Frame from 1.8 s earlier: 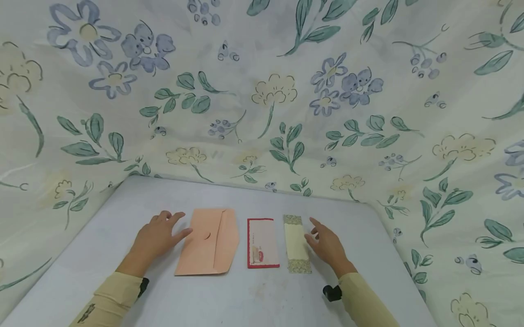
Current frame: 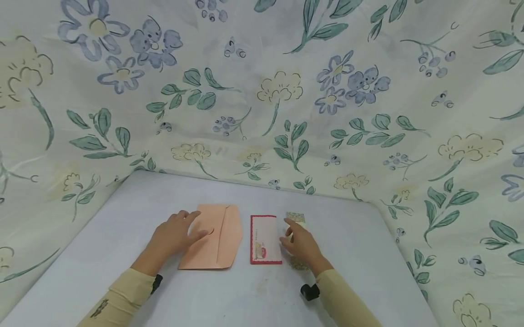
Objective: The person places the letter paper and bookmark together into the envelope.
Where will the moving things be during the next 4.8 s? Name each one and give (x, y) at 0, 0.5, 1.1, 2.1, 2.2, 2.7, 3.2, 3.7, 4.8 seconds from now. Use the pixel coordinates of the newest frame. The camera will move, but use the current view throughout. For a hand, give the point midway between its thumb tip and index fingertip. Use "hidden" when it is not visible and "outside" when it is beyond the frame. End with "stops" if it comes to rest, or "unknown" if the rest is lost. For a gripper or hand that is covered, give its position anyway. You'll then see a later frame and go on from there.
left hand: (191, 222) (195, 223) (199, 225) (206, 230) stops
right hand: (268, 229) (261, 229) (255, 229) (247, 229) (246, 230) (242, 230) (238, 230) (235, 230) (227, 230)

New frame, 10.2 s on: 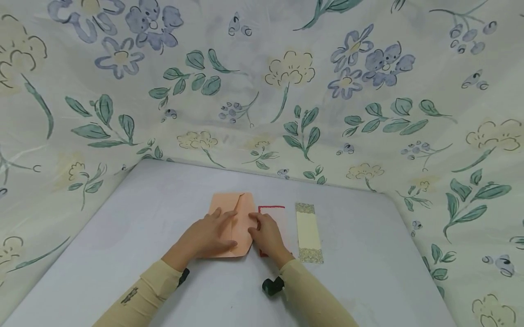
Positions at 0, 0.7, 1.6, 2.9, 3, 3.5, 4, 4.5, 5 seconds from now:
right hand: (237, 220) (238, 220) (243, 218) (253, 217) (253, 217) (257, 217) (261, 217) (264, 216) (266, 216)

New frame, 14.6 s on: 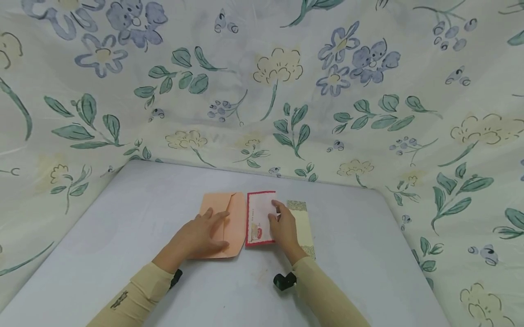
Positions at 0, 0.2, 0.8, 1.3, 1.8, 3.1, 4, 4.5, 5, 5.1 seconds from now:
red-bordered letter paper: (261, 219) (259, 219) (258, 220) (257, 220) (255, 220) (247, 222) (244, 223) (239, 223) stops
right hand: (257, 206) (256, 207) (254, 207) (253, 207) (251, 208) (242, 211) (241, 215) (235, 216) stops

